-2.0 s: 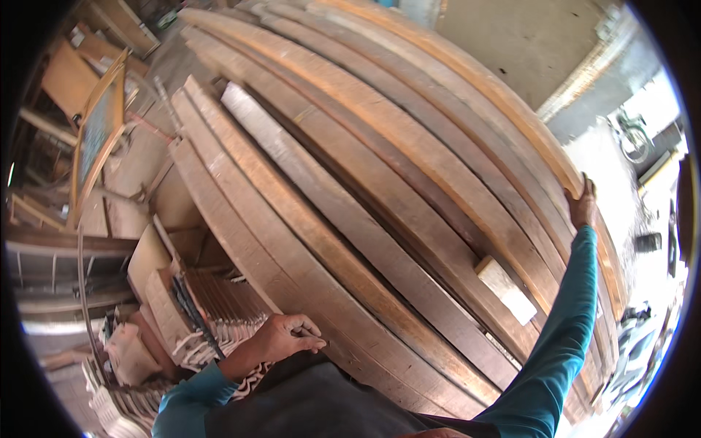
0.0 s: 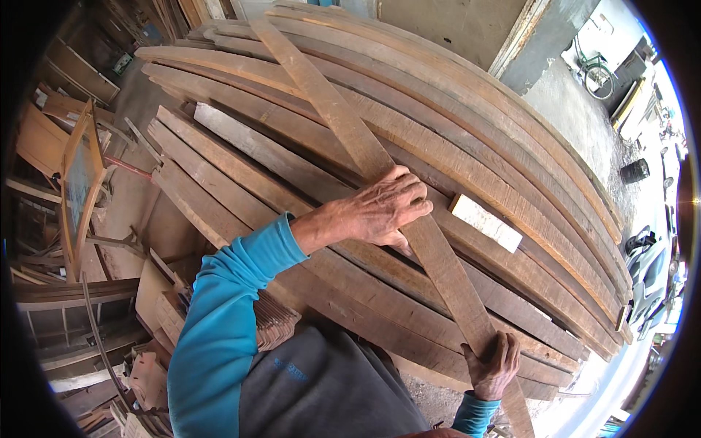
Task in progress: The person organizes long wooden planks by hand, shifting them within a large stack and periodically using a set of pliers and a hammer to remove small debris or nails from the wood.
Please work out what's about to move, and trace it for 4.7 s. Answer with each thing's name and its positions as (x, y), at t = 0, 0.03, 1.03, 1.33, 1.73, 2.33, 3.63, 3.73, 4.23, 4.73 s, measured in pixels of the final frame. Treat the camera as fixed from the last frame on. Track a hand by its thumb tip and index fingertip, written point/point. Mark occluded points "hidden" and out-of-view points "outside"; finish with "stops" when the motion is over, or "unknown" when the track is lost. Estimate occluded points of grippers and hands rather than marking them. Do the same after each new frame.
long tan wooden plank: (403, 203) (401, 206) (392, 275) (389, 273) (393, 273) (431, 302) (460, 303) stops
long brown wooden plank: (356, 164) (356, 164) (356, 164) (356, 164) (356, 164) (356, 164) (459, 228) (458, 228) (456, 231) (452, 229)
small white wooden block: (486, 222) (486, 222) (470, 214) (503, 164) (506, 155) stops
left hand: (402, 246)/(427, 208) (403, 253)/(426, 215) (373, 283)/(383, 247) (375, 288)/(385, 250) (359, 282)/(385, 242) (337, 260)/(355, 222) (378, 193)/(401, 163) (379, 194)/(398, 163) (377, 198)/(397, 167) (401, 211)/(394, 170)
right hand: (463, 346)/(501, 330) (466, 348)/(505, 332) (483, 239)/(497, 208) (509, 194)/(524, 169) (463, 304)/(486, 262) (468, 346)/(491, 318) (494, 268)/(519, 246) (495, 265)/(520, 247) (488, 269)/(518, 253) (493, 274)/(515, 255)

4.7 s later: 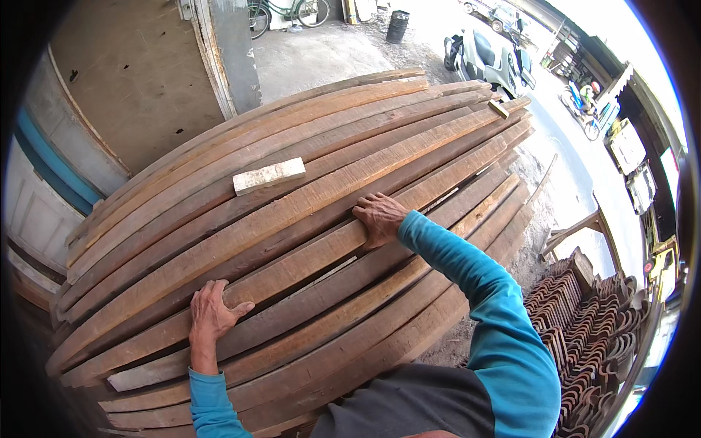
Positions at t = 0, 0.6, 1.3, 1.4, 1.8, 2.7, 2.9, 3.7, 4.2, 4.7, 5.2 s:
long brown wooden plank: (307, 261) (304, 265) (296, 272) (305, 272) (305, 279) (285, 286) stops
long orange-brown wooden plank: (285, 214) (285, 214) (285, 214) (285, 214) (277, 216) (267, 236) (263, 237) (249, 258) (261, 259) (288, 237) (279, 217)
left hand: (255, 308)/(224, 287) (255, 303)/(227, 290) (238, 292)/(226, 293) (241, 292)/(229, 293) (243, 297)/(229, 293) (205, 256)/(187, 257) (208, 258)/(188, 256) (215, 258)/(198, 267) (211, 272)/(196, 278) (195, 270)/(187, 266) (185, 267)/(178, 271)
right hand: (365, 247)/(361, 216) (344, 251)/(365, 223) (341, 250)/(357, 222) (344, 236)/(356, 210) (325, 189)/(339, 164) (329, 203)/(348, 180) (330, 200)/(350, 182) (342, 200)/(357, 183) (347, 211)/(358, 194) (341, 236)/(348, 200) (490, 284)/(489, 281)

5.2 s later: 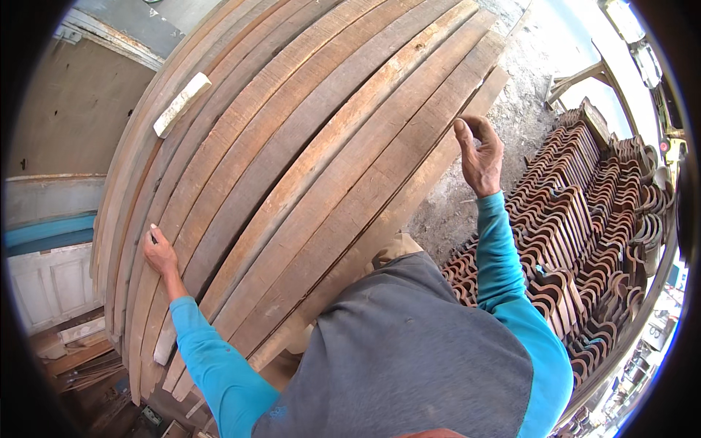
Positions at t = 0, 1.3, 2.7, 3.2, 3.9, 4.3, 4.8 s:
long orange-brown wooden plank: (227, 131) (228, 118) (225, 70) stops
left hand: (153, 224)/(154, 231) (158, 211)/(148, 216) (479, 56)/(473, 32) (543, 94)/(541, 82) (552, 52)/(544, 45) (562, 44)/(553, 39) (562, 34)/(552, 30)
right hand: (449, 127)/(452, 124) (427, 217)/(434, 209) (540, 151)/(540, 155) (559, 158)/(559, 164) (573, 88)/(573, 95) (570, 58)/(571, 61) (558, 27)/(557, 29)

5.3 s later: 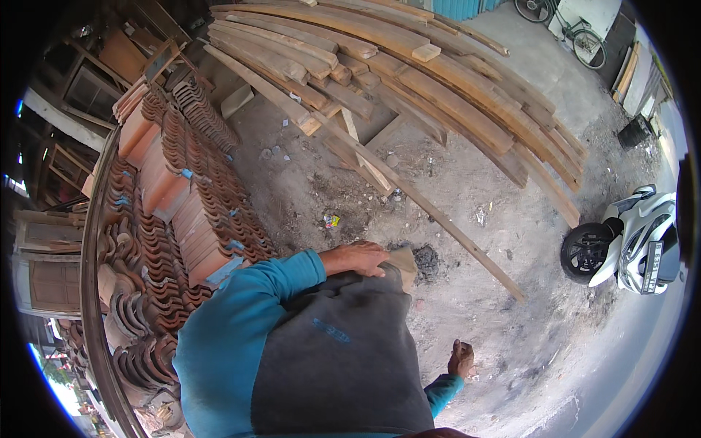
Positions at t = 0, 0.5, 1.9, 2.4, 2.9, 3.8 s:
left hand: (383, 277)/(387, 259) (335, 240)/(341, 226) (228, 147)/(228, 148) (212, 91)/(208, 92) (201, 87)/(194, 82) (196, 89)/(193, 90)
right hand: (456, 341)/(458, 346) (399, 320)/(403, 326) (327, 202)/(332, 207) (310, 176)/(315, 183) (271, 155)/(274, 161) (270, 157)/(271, 163)

